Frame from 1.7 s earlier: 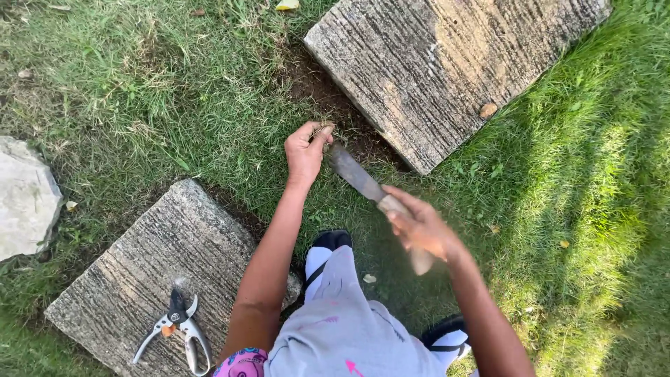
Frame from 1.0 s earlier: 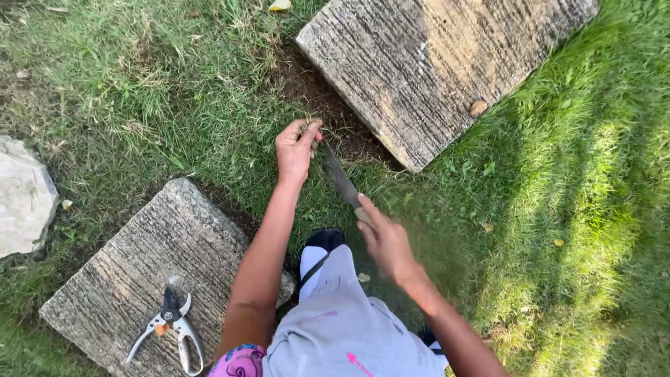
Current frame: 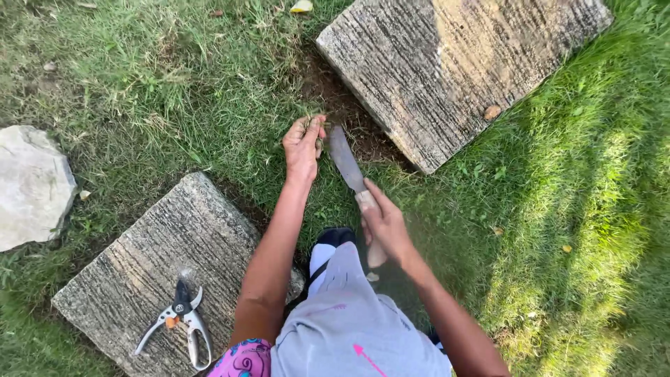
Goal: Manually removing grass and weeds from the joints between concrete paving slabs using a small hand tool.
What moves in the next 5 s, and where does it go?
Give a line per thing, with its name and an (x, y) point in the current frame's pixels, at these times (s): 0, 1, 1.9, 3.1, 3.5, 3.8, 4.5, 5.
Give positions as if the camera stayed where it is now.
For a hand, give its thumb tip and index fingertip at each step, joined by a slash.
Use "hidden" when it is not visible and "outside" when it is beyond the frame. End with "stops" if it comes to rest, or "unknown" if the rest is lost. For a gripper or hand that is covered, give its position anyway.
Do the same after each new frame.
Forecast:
wooden-handled garden knife: (359, 188) (389, 181) (358, 150) (470, 230) (495, 250) (475, 239) (490, 255) (492, 245)
handful of pulled grass and weeds: (313, 131) (306, 112) hidden hidden hidden hidden hidden hidden
handful of pulled grass and weeds: hidden hidden hidden hidden hidden (425, 207) (415, 196) (420, 186)
left hand: (317, 120)/(322, 118) (312, 103)/(314, 102) (187, 32)/outside (399, 197)/(390, 190) (407, 205)/(417, 198) (424, 211)/(423, 191) (415, 196)/(412, 195) (423, 193)/(418, 192)
right hand: (364, 207)/(367, 180) (399, 208)/(389, 184) (379, 197)/(367, 158) (492, 263)/(475, 229) (538, 286)/(500, 260) (503, 268)/(478, 245) (517, 276)/(491, 256) (505, 278)/(500, 249)

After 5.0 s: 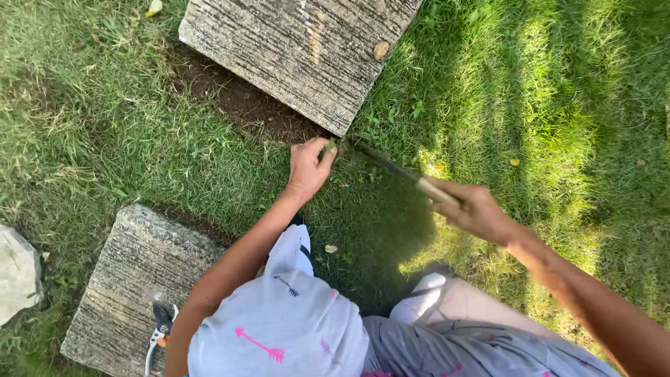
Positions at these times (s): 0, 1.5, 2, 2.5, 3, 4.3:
wooden-handled garden knife: (416, 180) (412, 205) (385, 198) (383, 195) (402, 192) (378, 184)
handful of pulled grass and weeds: (332, 147) (335, 150) (330, 149) (335, 158) (347, 158) (326, 149)
right hand: (434, 208)/(426, 181) (430, 225)/(423, 196) (396, 222)/(391, 189) (393, 218)/(390, 189) (416, 213)/(408, 186) (391, 204)/(383, 176)

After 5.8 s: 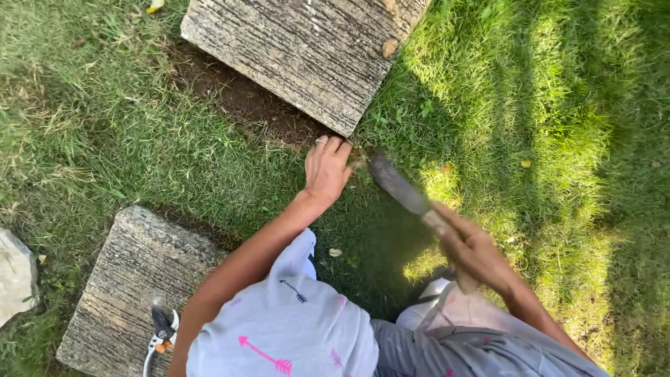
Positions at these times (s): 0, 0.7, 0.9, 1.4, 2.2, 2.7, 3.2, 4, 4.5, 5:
wooden-handled garden knife: (424, 209) (419, 202) (433, 209) (418, 200) (408, 197) (406, 195) (421, 206) (408, 205) (423, 213) (401, 196)
handful of pulled grass and weeds: (354, 160) (357, 158) (361, 160) (378, 156) (372, 155) (374, 158) (373, 163) (355, 159) (356, 159) (366, 169)
left hand: (357, 170)/(349, 149) (346, 163)/(354, 146) (350, 154)/(368, 131) (368, 144)/(362, 139) (357, 142)/(360, 140) (358, 150)/(363, 128) (357, 152)/(364, 145) (340, 162)/(350, 140) (339, 163)/(339, 146) (355, 173)/(361, 166)
right hand: (439, 233)/(431, 204) (434, 225)/(428, 195) (447, 233)/(443, 202) (428, 223)/(424, 195) (415, 221)/(415, 194) (413, 219)/(415, 188) (432, 229)/(431, 198) (418, 226)/(416, 197) (435, 238)/(433, 207) (410, 222)/(412, 191)

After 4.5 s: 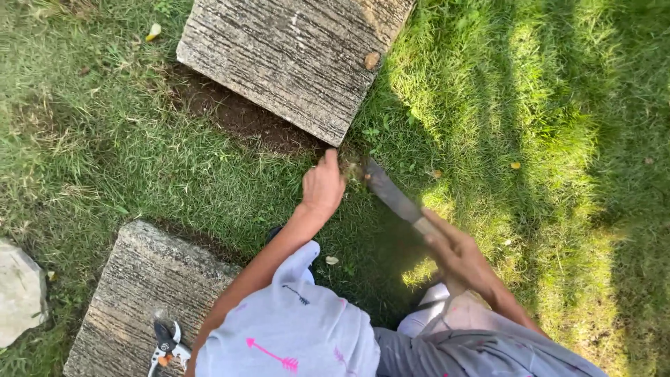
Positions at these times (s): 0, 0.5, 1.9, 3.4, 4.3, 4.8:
wooden-handled garden knife: (415, 217) (391, 201) (407, 222) (372, 202) (344, 183) (369, 192)
handful of pulled grass and weeds: (349, 169) (359, 177) (346, 173) (287, 157) (277, 157) (295, 135)
left hand: (333, 173)/(331, 157) (348, 182)/(354, 175) (341, 174)/(338, 177) (294, 149)/(293, 143) (279, 147)/(284, 149) (305, 143)/(285, 131)
right hand: (428, 241)/(424, 211) (402, 226)/(401, 195) (424, 238)/(419, 216) (387, 215)/(378, 194) (355, 204)/(346, 176) (383, 212)/(375, 185)

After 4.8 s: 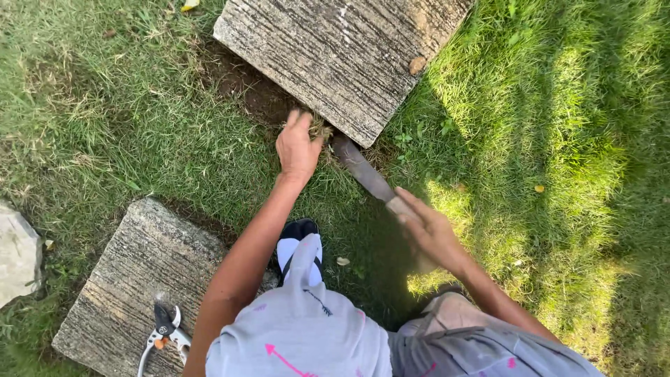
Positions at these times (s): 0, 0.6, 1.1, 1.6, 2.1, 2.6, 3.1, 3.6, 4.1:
wooden-handled garden knife: (389, 198) (373, 196) (373, 188) (425, 230) (418, 215) (432, 232) (425, 228) (420, 214) (444, 228)
handful of pulled grass and weeds: (317, 128) (302, 137) (313, 141) (348, 165) (363, 168) (359, 171) (348, 173) (374, 171) (338, 160)
left hand: (326, 137)/(308, 123) (314, 131)/(310, 135) (311, 143)/(313, 139) (356, 158)/(355, 153) (348, 172)/(360, 161) (355, 177)/(354, 157) (348, 179)/(362, 171) (362, 164)/(372, 153) (350, 158)/(350, 155)
right hand: (401, 221)/(396, 192) (387, 223)/(380, 196) (382, 213)/(377, 182) (437, 256)/(434, 222) (424, 235)/(429, 205) (446, 255)/(440, 225) (433, 252)/(432, 221) (428, 238)/(425, 207) (453, 251)/(453, 220)

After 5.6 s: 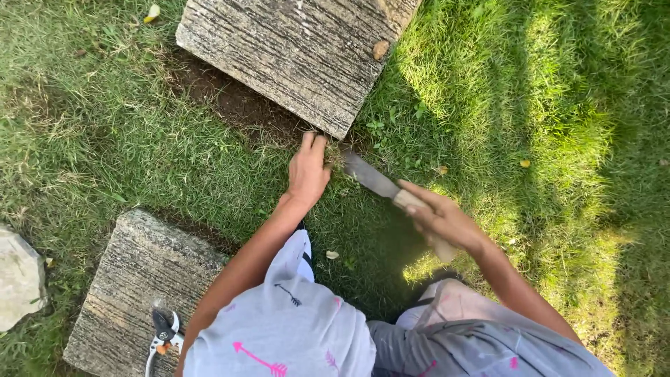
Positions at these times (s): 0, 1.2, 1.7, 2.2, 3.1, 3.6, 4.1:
wooden-handled garden knife: (396, 194) (406, 201) (408, 205) (411, 203) (414, 187) (408, 203) (408, 205)
handful of pulled grass and weeds: (333, 160) (362, 157) (362, 162) (362, 166) (367, 151) stops
left hand: (327, 168)/(324, 145) (353, 148)/(357, 140) (352, 151)/(361, 146) (353, 150)/(366, 145) (357, 132)/(369, 134) (355, 129)/(369, 132) (360, 129)/(372, 128)
right hand: (409, 211)/(400, 182) (412, 226)/(414, 194) (415, 228)/(415, 195) (420, 228)/(418, 199) (418, 210)/(423, 178) (414, 225)/(414, 192) (418, 227)/(418, 199)

